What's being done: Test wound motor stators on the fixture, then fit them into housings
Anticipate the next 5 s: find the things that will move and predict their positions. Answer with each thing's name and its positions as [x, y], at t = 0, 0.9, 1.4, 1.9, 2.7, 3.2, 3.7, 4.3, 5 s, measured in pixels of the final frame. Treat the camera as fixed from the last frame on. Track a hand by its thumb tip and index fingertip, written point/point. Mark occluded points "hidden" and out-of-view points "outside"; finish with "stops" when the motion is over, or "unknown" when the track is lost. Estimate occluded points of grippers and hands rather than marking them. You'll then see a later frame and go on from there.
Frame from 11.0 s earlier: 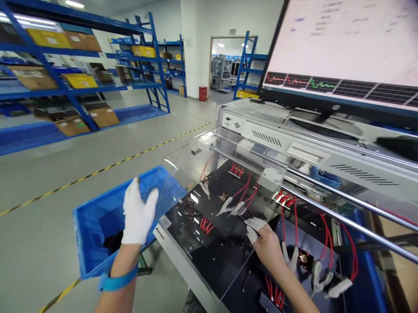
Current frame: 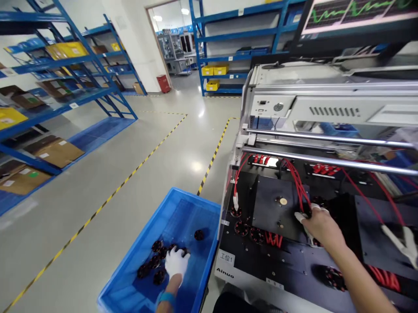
white test clip on red leads: [236, 203] [236, 203] [236, 203] [236, 203] [236, 203] [236, 203] [236, 203] [236, 203] [260, 201]
pair of white test clips on red leads: [308, 230] [301, 218] [300, 221] [306, 211] [302, 203] [304, 204] [306, 205] [303, 209] [310, 208]
copper-wound motor stator: [178, 252] [280, 201] [281, 200] [282, 199] stops
left hand: [188, 256]/[187, 256] [287, 210]/[287, 206] [300, 235]/[305, 231] [289, 210]/[294, 211] [292, 213]/[293, 214] [299, 214]/[298, 215] [302, 215]/[297, 217] [258, 205]/[256, 193] [266, 193]/[254, 187]
right hand: [298, 213]/[307, 211] [300, 212]/[309, 206] [300, 213]/[309, 207] [305, 194]/[304, 196] [306, 191]/[307, 191] [308, 190]/[308, 192] [324, 191]/[316, 196] [316, 196]/[323, 194] [279, 212]/[277, 215]

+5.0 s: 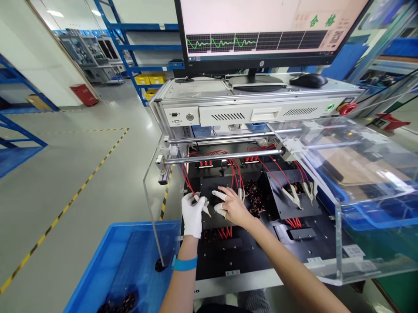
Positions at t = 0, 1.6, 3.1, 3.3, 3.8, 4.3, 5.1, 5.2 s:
pair of white test clips on red leads: [310, 191] [315, 186] [331, 184] [327, 186] [317, 191] [328, 196] [316, 186] [314, 186]
copper-wound motor stator: hidden hidden hidden [342, 178] [336, 178] [331, 179] stops
left hand: [204, 197]/[195, 195] [319, 197]/[303, 188] [304, 222]/[300, 221] [314, 190]/[309, 190] [306, 189]/[298, 185] [306, 193]/[308, 191] [311, 190]/[311, 195] [312, 190]/[312, 194]
right hand: [220, 210]/[220, 213] [302, 177]/[305, 174] unknown

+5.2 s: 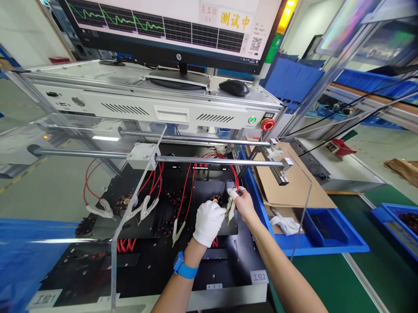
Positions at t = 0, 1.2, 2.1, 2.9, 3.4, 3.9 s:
clear acrylic sliding cover: [72, 204] [72, 204] [72, 204] [72, 204] [137, 217] [206, 230]
white test clip on red leads: [178, 230] [178, 230] [190, 215] [197, 210] [204, 210] [204, 210]
copper-wound motor stator: [216, 202] [218, 201] hidden hidden [217, 217] hidden
left hand: [223, 210]/[224, 214] [221, 211]/[223, 211] [193, 210]/[181, 197] [182, 203]/[166, 192] outside/[2, 273] [80, 215]/[79, 203]
right hand: [228, 189]/[230, 190] [235, 189]/[237, 191] [207, 218]/[208, 217] [213, 220]/[207, 213] unknown

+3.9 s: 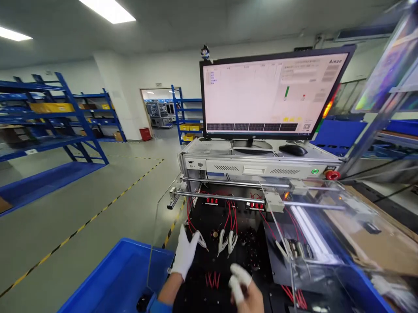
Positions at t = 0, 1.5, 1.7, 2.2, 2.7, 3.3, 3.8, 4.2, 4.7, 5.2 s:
white test clip on red leads: [199, 239] hidden hidden hidden hidden [186, 237] stops
pair of white test clips on red leads: [227, 243] [227, 243] [227, 243] [227, 243] [227, 243] [227, 243] [245, 244] [239, 239] [232, 240] [228, 239]
copper-wound motor stator: [215, 235] [220, 227] [263, 282] hidden hidden hidden hidden hidden hidden hidden
right hand: [233, 268]/[233, 253] [213, 230]/[218, 230] unknown

